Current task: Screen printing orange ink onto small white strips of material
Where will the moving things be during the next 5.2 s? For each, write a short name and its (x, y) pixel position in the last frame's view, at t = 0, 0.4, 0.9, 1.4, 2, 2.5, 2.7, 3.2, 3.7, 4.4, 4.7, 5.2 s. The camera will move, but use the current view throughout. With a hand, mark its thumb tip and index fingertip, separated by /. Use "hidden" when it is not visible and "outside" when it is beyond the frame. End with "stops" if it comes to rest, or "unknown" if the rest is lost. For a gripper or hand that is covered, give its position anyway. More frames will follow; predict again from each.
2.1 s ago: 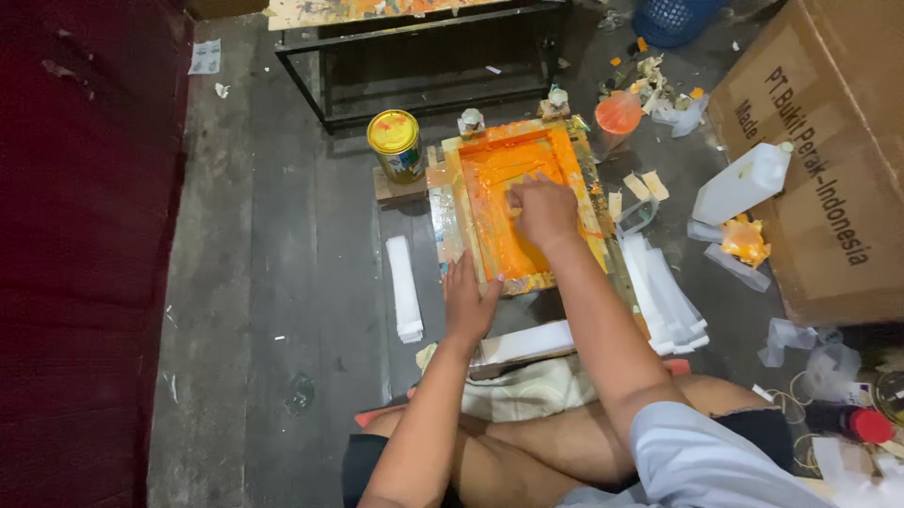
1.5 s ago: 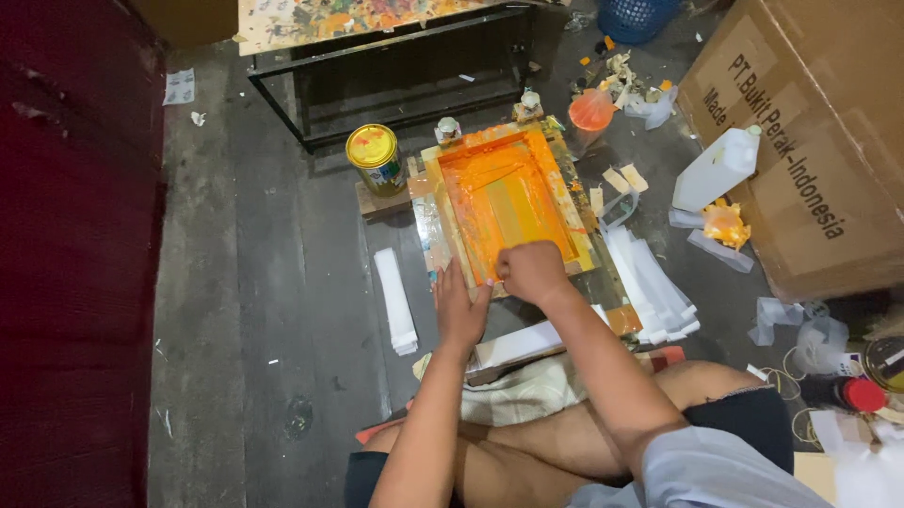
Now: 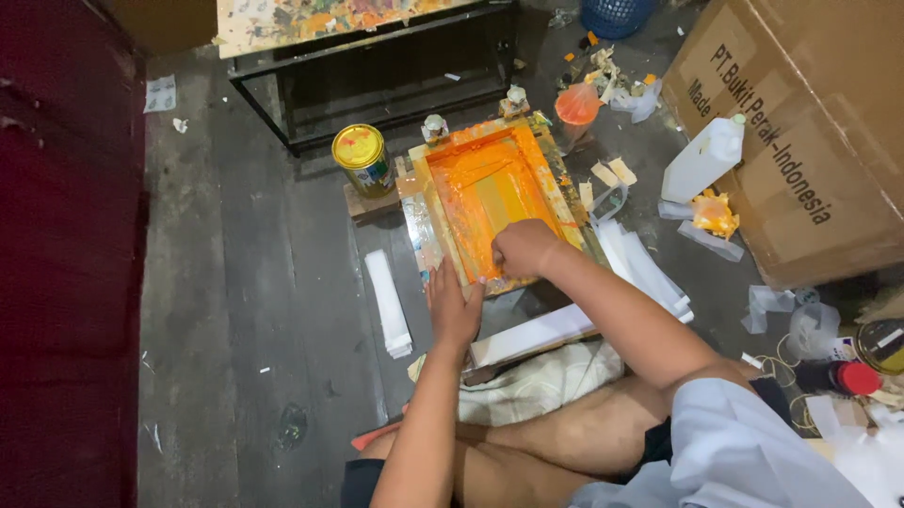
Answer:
wooden printing screen with orange ink: (499, 206) (499, 206) (499, 206) (499, 208) (502, 205) (516, 188) (518, 185) (520, 182) (523, 180) (517, 193) (508, 202) (517, 206)
wooden squeegee: (511, 254) (494, 205) (570, 253) (584, 247) (589, 235) (627, 204) (634, 190) (638, 188) (640, 182) (617, 204) (593, 230) (600, 243)
white translucent strip: hidden hidden hidden hidden hidden (544, 265) (544, 265) (544, 265) (544, 259) (578, 303) (583, 320) (576, 294)
left hand: (484, 281)/(448, 259) (486, 280)/(448, 257) (487, 288)/(448, 258) (493, 309)/(455, 260) (492, 305)/(453, 270) (498, 285)/(472, 281) (521, 307)/(507, 288) (523, 307)/(522, 282) (503, 309)/(506, 297) (495, 314)/(508, 313) (484, 304)/(485, 307) (478, 298)/(474, 292)
right hand: (507, 265)/(502, 264) (490, 222)/(484, 207) (580, 265)/(550, 241) (574, 283)/(554, 256) (570, 274)/(557, 242) (579, 234)/(575, 220) (582, 221)/(578, 205) (582, 216)/(579, 199) (583, 213)/(580, 193) (573, 244)/(573, 220) (568, 269)/(557, 243) (545, 295)/(534, 241)

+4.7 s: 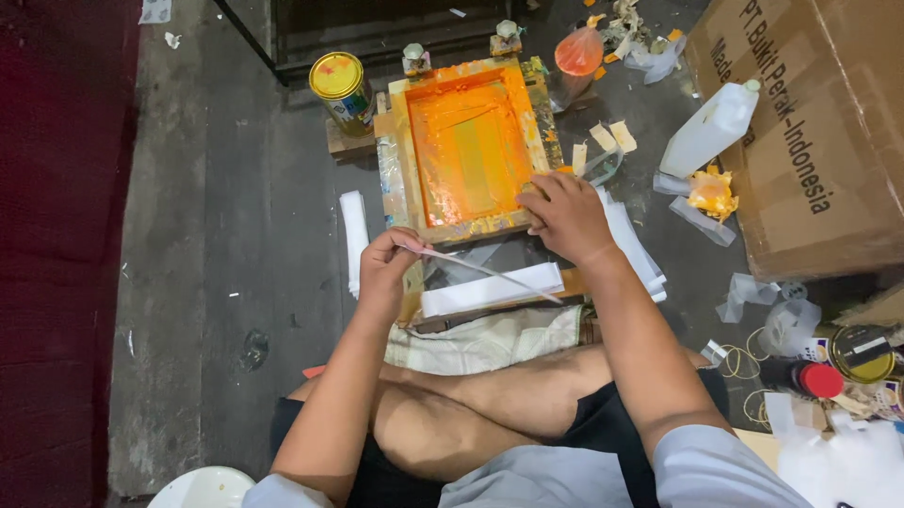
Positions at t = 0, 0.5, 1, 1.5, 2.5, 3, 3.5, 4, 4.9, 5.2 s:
wooden squeegee: (548, 188) (544, 201) (540, 215) stops
white translucent strip: (480, 270) (493, 247) (521, 211) (502, 218) (484, 214) (485, 218) (484, 219) (485, 211) stops
left hand: (421, 251)/(420, 253) (421, 245)/(419, 239) (460, 253)/(452, 243) (446, 251)/(435, 241) (428, 246)/(417, 235) (424, 245)/(416, 234) (425, 247)/(418, 236) (415, 245)/(416, 240) (414, 261)/(419, 224) (412, 261)/(416, 227)
right hand: (530, 230)/(519, 200) (492, 251)/(490, 194) (459, 254)/(464, 235) (476, 242)/(481, 230) (535, 184)/(534, 184) (543, 194)/(535, 181) (550, 196)/(539, 187) (553, 194)/(541, 184) (566, 189)/(546, 168) (564, 188)/(546, 163)

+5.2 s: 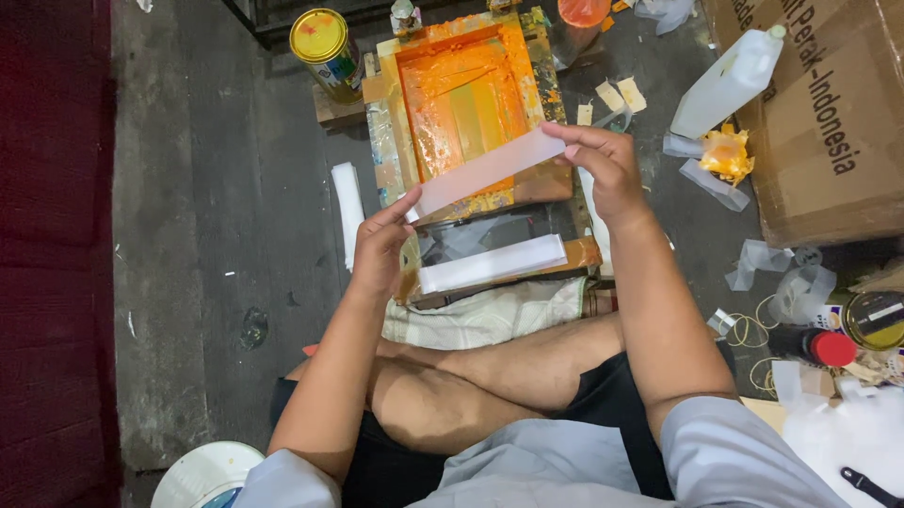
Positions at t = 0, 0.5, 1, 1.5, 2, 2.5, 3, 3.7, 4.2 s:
white translucent strip: (484, 171) (485, 171) (469, 182) (394, 206) (302, 211) (318, 217) (335, 217) (347, 226) (347, 226)
left hand: (407, 233)/(411, 197) (406, 234)/(413, 198) (393, 216)/(407, 202) (347, 236)/(338, 262) (298, 275)/(286, 273) (331, 267)/(322, 259) (356, 252)/(346, 249) (356, 232)/(357, 228) (429, 303)/(428, 287)
right hand: (567, 150)/(548, 123) (565, 150)/(549, 117) (543, 167)/(535, 118) (455, 155)/(450, 124) (317, 148)/(306, 139) (323, 162)/(313, 166) (341, 193)/(326, 180) (484, 243)/(465, 219) (532, 278)/(524, 244)

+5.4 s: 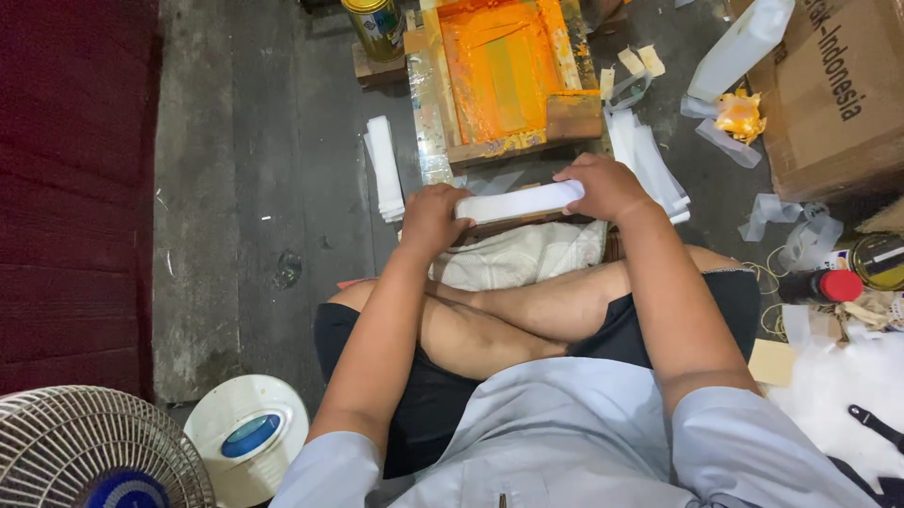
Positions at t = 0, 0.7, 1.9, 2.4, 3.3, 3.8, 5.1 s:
white translucent strip: (518, 202) (512, 203) (494, 176) (497, 167) (502, 159) (508, 157) (516, 170)
left hand: (470, 223)/(470, 196) (486, 219)/(484, 186) (440, 187)/(435, 158) (436, 186)/(430, 161) (441, 179)/(434, 178) (436, 177)/(442, 164) (471, 210)/(476, 188)
right hand: (564, 212)/(559, 181) (507, 223)/(507, 176) (526, 192)/(523, 159) (548, 167)/(553, 128) (564, 154)/(562, 140) (575, 139)/(570, 137) (542, 144)/(540, 98)

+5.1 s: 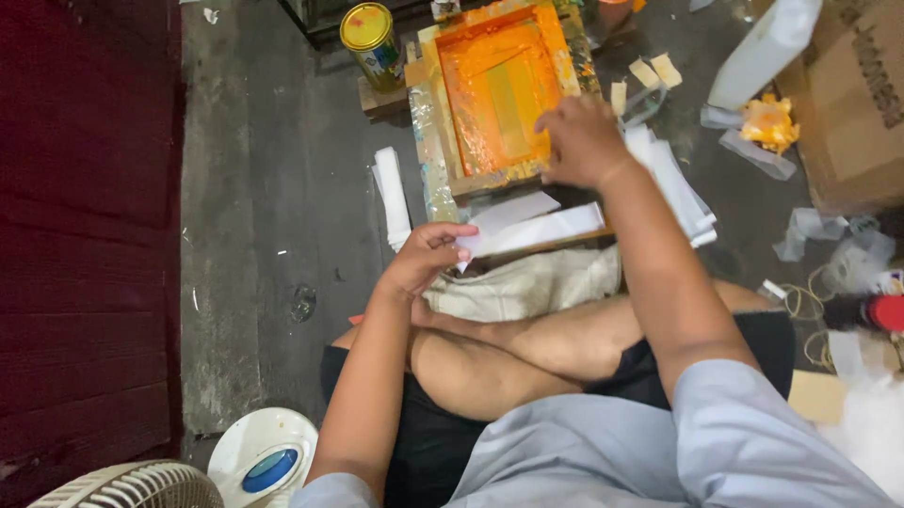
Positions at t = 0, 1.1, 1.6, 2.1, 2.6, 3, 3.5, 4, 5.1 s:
wooden printing screen with orange ink: (504, 93) (496, 36) (496, 34) (493, 35) (491, 42) (493, 48) (498, 66) (500, 76) (507, 96)
wooden squeegee: (573, 130) (580, 24) (576, 20) (573, 19) (570, 30) (569, 44) (568, 67) (572, 96) (564, 131)
white translucent strip: (508, 216) (509, 143) (506, 120) (504, 125) (501, 133) (495, 130) (495, 130) (495, 130) hidden
left hand: (467, 254)/(473, 231) (514, 191)/(501, 163) (534, 203)/(521, 172) (541, 201)/(517, 166) (541, 205)/(515, 167) (478, 155)/(421, 140) (483, 153)/(431, 139) (485, 158)/(433, 125) (492, 191)/(491, 168)
right hand: (542, 180)/(537, 133) (539, 79)/(542, 47) (537, 77)/(539, 45) (535, 76)/(538, 43) (532, 87)/(545, 51) (534, 98)/(557, 53) (533, 112)/(558, 70) (547, 137)/(558, 86) (547, 175)/(537, 119)

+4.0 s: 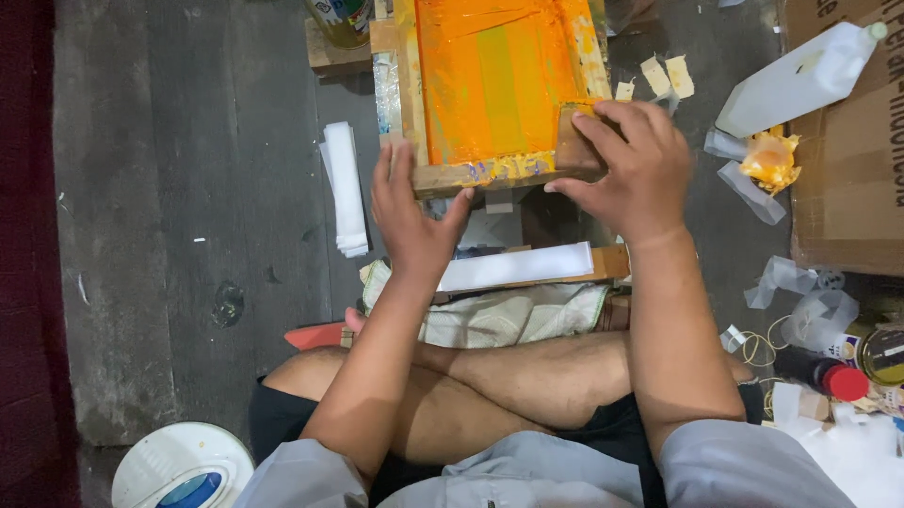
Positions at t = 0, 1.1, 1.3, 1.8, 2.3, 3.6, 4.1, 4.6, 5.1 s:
wooden squeegee: (593, 135) (570, 165) (570, 165) (568, 163) (566, 165) (490, 93) (511, 175) (488, 82) (468, 93)
left hand: (471, 191)/(407, 143) (471, 217)/(473, 190) (471, 217)/(476, 187) (473, 216)/(472, 187) (474, 214)/(471, 188) (475, 219)/(474, 188) (477, 220)/(460, 175) (483, 229)/(465, 178) (480, 220)/(419, 145)
right hand: (552, 176)/(579, 120) (540, 209)/(539, 142) (540, 209)/(537, 142) (538, 211)/(535, 140) (544, 213)/(539, 137) (495, 114)/(464, 78) (510, 185)/(501, 176) (497, 95)/(484, 94) (478, 114)/(456, 95)

